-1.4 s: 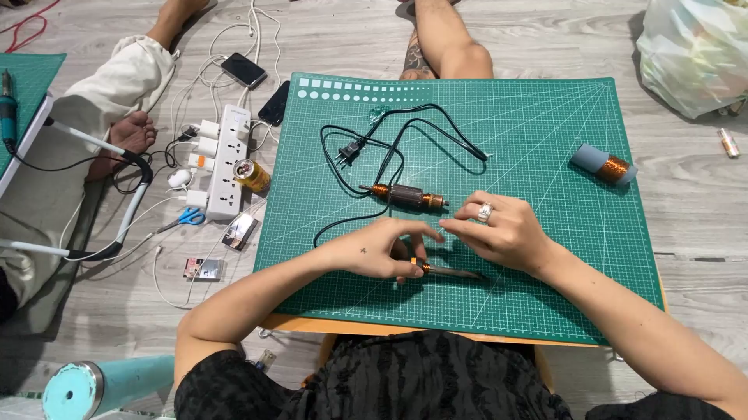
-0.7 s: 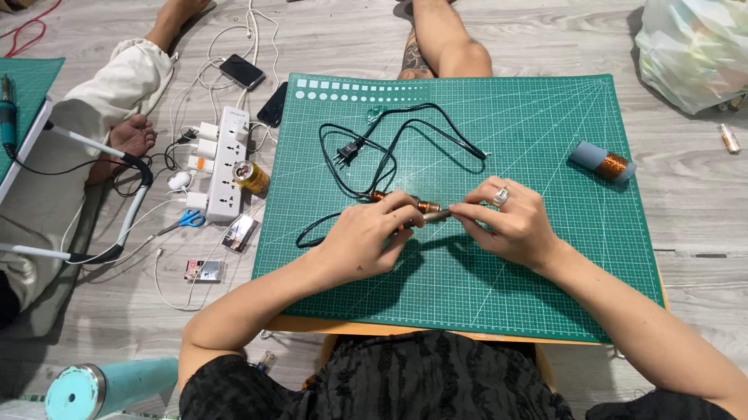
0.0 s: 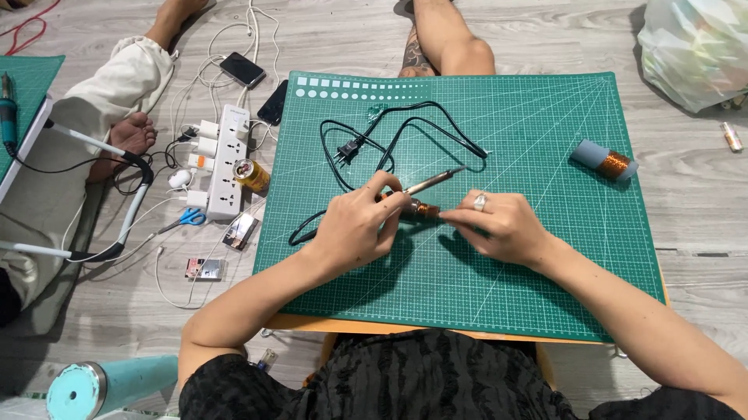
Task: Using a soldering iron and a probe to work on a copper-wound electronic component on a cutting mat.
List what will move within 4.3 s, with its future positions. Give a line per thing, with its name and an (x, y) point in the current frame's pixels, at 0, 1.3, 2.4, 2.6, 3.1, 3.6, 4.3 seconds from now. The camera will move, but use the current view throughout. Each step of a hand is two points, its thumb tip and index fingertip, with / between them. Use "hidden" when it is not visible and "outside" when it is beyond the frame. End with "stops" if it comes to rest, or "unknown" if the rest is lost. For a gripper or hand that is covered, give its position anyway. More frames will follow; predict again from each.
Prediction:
black and orange soldering iron: (395, 198) (415, 268) (392, 214) (389, 208) (395, 191) (414, 248) (400, 235)
left hand: (391, 206)/(400, 206) (419, 273)/(442, 226) (402, 225)/(410, 210) (397, 220)/(407, 205) (409, 192)/(417, 186) (425, 252)/(442, 225) (412, 242)/(416, 232)
right hand: (456, 215)/(450, 217) (447, 221)/(452, 223) (468, 199)/(466, 201) (466, 200)/(467, 202) (444, 233)/(435, 234) (451, 220)/(443, 219) (453, 213)/(458, 213)

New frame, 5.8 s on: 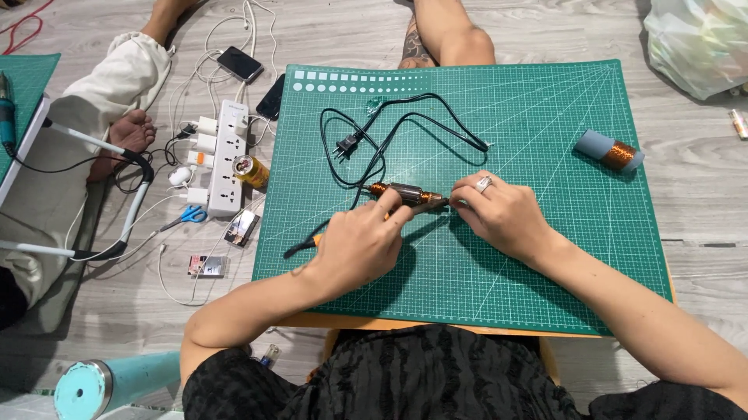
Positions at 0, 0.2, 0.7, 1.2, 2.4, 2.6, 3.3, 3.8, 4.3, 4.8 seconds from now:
black and orange soldering iron: (387, 218) (389, 218) (390, 220) (385, 218) (393, 211) (395, 213) (387, 197) (384, 176) (393, 199) (396, 204)
left hand: (390, 224)/(398, 221) (390, 221)/(399, 217) (391, 221)/(402, 221) (390, 214)/(402, 216) (411, 206)/(414, 195) (415, 213)/(417, 202) (407, 193)/(409, 182) (394, 169)/(398, 158) (412, 196)/(415, 186) (412, 203)/(412, 193)
right hand: (456, 198)/(457, 196) (455, 201)/(459, 199) (465, 201)/(460, 206) (463, 201)/(460, 204) (457, 210)/(440, 216) (460, 212)/(446, 211) (463, 195)/(457, 195) (457, 212)/(459, 207) (459, 194)/(463, 195) (470, 215)/(472, 217)

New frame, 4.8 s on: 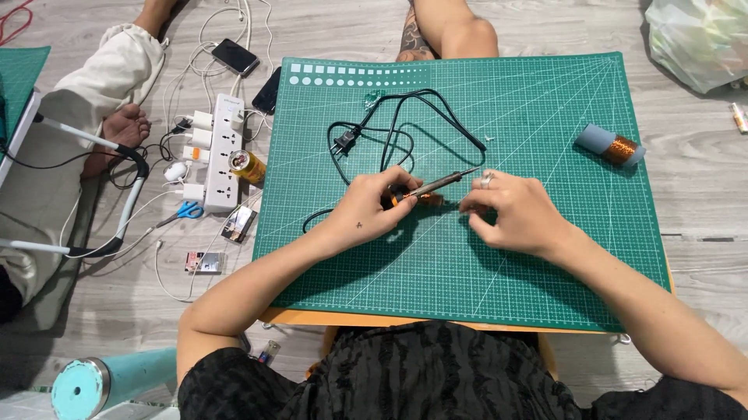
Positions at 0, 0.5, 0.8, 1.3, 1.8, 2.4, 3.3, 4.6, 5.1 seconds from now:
black and orange soldering iron: (395, 201) (394, 198) (392, 193) (394, 185) stops
copper-wound motor armature: (408, 196) (409, 198) (411, 193) (410, 191) (409, 190) (411, 188) (410, 184) stops
left hand: (412, 199)/(412, 190) (413, 196)/(411, 187) (410, 185)/(412, 180) (403, 176)/(407, 173) (404, 175)/(408, 173) (406, 175)/(410, 171) stops
right hand: (470, 211)/(472, 213) (491, 189)/(487, 193) (501, 189)/(492, 188) (470, 246)/(464, 254) (483, 210)/(487, 232) (465, 194)/(465, 197) (517, 166)/(516, 165) (456, 207)/(457, 215) (524, 175)/(506, 172)

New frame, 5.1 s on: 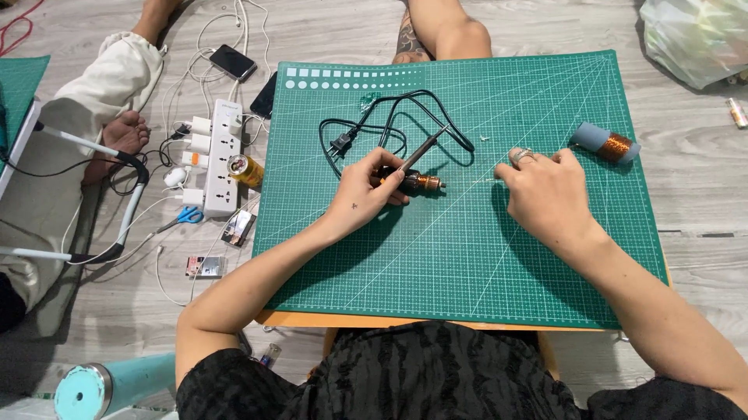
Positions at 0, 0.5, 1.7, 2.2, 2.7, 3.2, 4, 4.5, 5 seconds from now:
right hand: (519, 173)/(501, 171) (452, 197)/(449, 187) (456, 194)/(448, 179) (465, 182)/(462, 186) (450, 192)/(449, 178) (457, 190)/(454, 196) (455, 174)/(456, 177) (439, 206)/(445, 208) (467, 184)/(466, 184)

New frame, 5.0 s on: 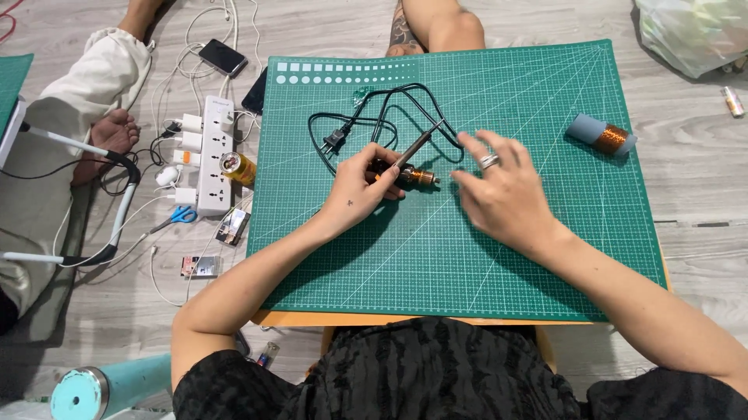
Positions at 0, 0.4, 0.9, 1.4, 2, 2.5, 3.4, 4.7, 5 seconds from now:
black and orange soldering iron: (385, 176) (385, 176) (386, 176) (386, 177) (387, 176) (382, 181) (407, 234) (390, 199) (401, 232)
left hand: (396, 167)/(396, 162) (396, 168)/(397, 163) (397, 168)/(397, 162) (396, 170)/(397, 164) (397, 168)/(398, 164) (397, 169)/(396, 163) (427, 233)/(431, 229) (410, 198)/(413, 193) (421, 241)/(423, 223)
right hand: (461, 181)/(460, 180) (430, 189)/(439, 190) (474, 164)/(477, 169) (452, 167)/(456, 172) (499, 156)/(505, 163) (491, 163)/(493, 160) (444, 205)/(439, 205) (448, 212)/(426, 216) (436, 222)/(432, 216)

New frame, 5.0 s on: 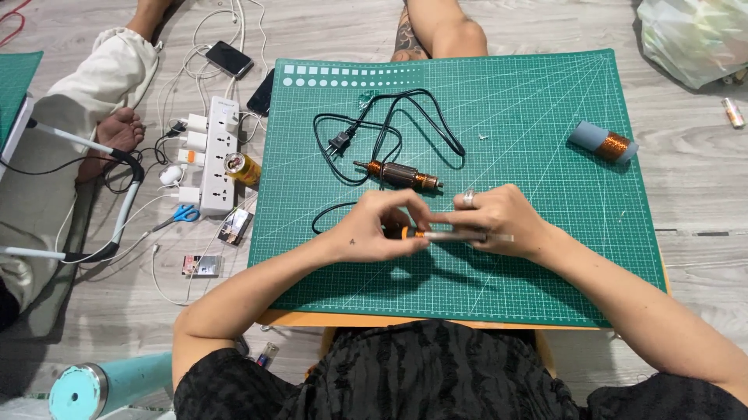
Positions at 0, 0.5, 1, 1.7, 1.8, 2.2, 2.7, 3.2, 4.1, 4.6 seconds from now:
black and orange soldering iron: (406, 233) (414, 251) (390, 203) (389, 205) (394, 219) (409, 253) (390, 206) (387, 200) (405, 242) (392, 196)
left hand: (425, 243)/(428, 225) (431, 261)/(435, 243) (413, 209)/(411, 207) (409, 204)/(411, 165) (414, 225)/(421, 186) (424, 262)/(436, 247) (414, 212)/(413, 205) (409, 198)/(412, 186) (418, 248)/(428, 233) (409, 194)/(408, 189)
right hand: (440, 224)/(437, 219) (447, 211)/(452, 215) (465, 188)/(463, 191) (460, 207)/(443, 209) (468, 207)/(443, 205) (455, 200)/(447, 200) (461, 195)/(453, 197) (446, 208)/(431, 213) (450, 207)/(455, 210) (462, 193)/(453, 197)

